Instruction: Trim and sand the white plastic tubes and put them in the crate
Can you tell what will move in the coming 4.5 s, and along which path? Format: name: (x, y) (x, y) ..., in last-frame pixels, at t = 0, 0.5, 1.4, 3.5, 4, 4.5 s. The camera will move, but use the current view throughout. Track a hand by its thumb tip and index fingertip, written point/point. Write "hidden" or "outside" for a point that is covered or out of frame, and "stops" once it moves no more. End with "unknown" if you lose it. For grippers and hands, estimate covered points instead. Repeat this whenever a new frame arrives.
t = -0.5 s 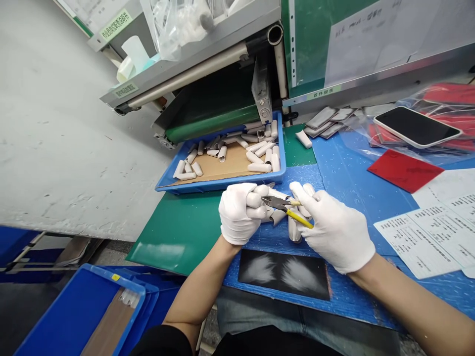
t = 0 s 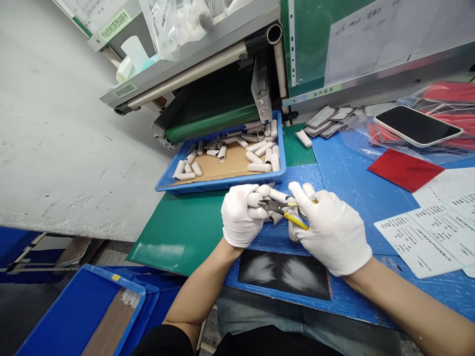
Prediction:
yellow-handled cutting pliers: (286, 212) (286, 214) (301, 200) (343, 183) stops
bunch of white plastic tubes: (257, 203) (258, 202) (252, 199) (292, 217) (288, 216) (284, 212)
white plastic tube: hidden hidden hidden (308, 210) (302, 211) (298, 211)
left hand: (267, 199)/(260, 191) (268, 198)/(263, 190) (260, 193)/(252, 187) (290, 224)/(282, 189) (294, 217)/(287, 193) (261, 189)/(278, 192)
right hand: (298, 212)/(293, 182) (300, 213)/(289, 189) (305, 202)/(300, 175) (287, 210)/(294, 188) (286, 209)/(291, 194) (300, 193)/(289, 198)

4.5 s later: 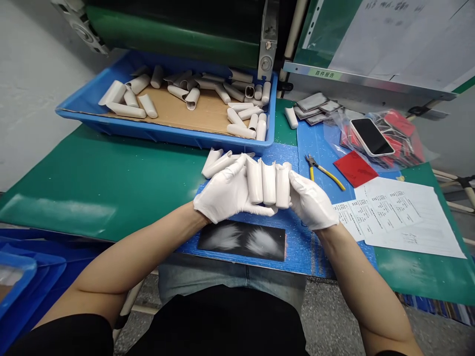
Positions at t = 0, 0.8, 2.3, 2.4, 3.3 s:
white plastic tube: (283, 185) (285, 180) (294, 188) (293, 186) (290, 183)
right hand: (291, 167)/(271, 171) (291, 167)/(280, 157) (280, 191)/(285, 170) stops

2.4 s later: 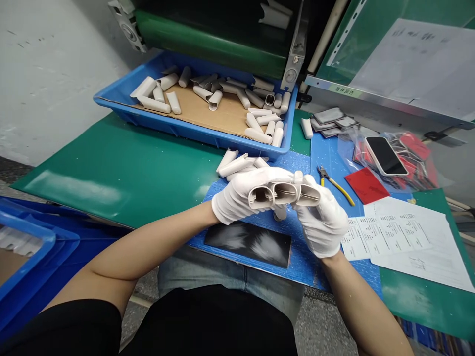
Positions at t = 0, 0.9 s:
left hand: (284, 192)/(279, 175) (289, 195)/(292, 179)

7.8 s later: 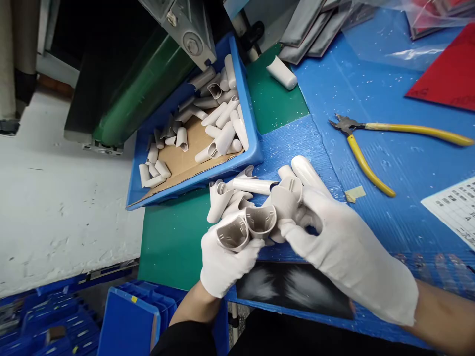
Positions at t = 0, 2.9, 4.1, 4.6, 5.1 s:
bunch of white plastic tubes: (252, 221) (267, 243) (251, 289) (254, 283) (258, 240)
white plastic tube: (286, 197) (282, 200) (275, 244) (275, 239) (275, 203)
right hand: (277, 212)/(269, 191) (286, 221)/(272, 214) (274, 245)/(249, 227) (274, 241)/(249, 216) (274, 222)/(273, 225)

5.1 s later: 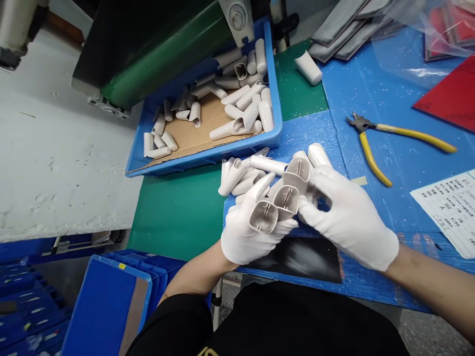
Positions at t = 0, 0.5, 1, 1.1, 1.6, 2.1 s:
bunch of white plastic tubes: (278, 205) (282, 200) (285, 198) (288, 200) (289, 202) (291, 204)
white plastic tube: (298, 175) (301, 172) (311, 173) (319, 177) (326, 181) (331, 186)
left hand: (297, 217)/(281, 184) (288, 219)/(253, 165) (290, 224)/(270, 165) (289, 223)/(267, 165) (290, 223)/(262, 168) (291, 224)/(257, 177)
right hand: (294, 191)/(292, 194) (278, 213)/(284, 168) (278, 209)/(297, 151) (279, 208)/(299, 150) (279, 208)/(299, 150) (275, 215)/(286, 170)

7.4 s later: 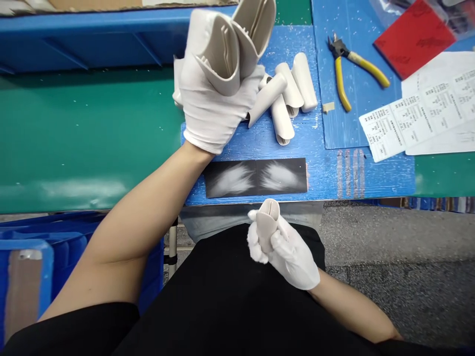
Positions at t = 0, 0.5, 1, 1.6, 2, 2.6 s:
white plastic tube: (267, 223) (277, 229) (279, 243) (281, 258) (282, 263) (278, 244)
left hand: (249, 82)/(235, 44) (260, 78)/(249, 50) (251, 77)/(234, 50) (261, 60)/(241, 55) (264, 69)/(237, 52) (263, 74)/(241, 51)
right hand: (271, 229)/(252, 227) (288, 228)/(259, 227) (292, 251)/(252, 247) (286, 262)/(247, 256) (290, 268)/(253, 259) (288, 254)/(251, 240)

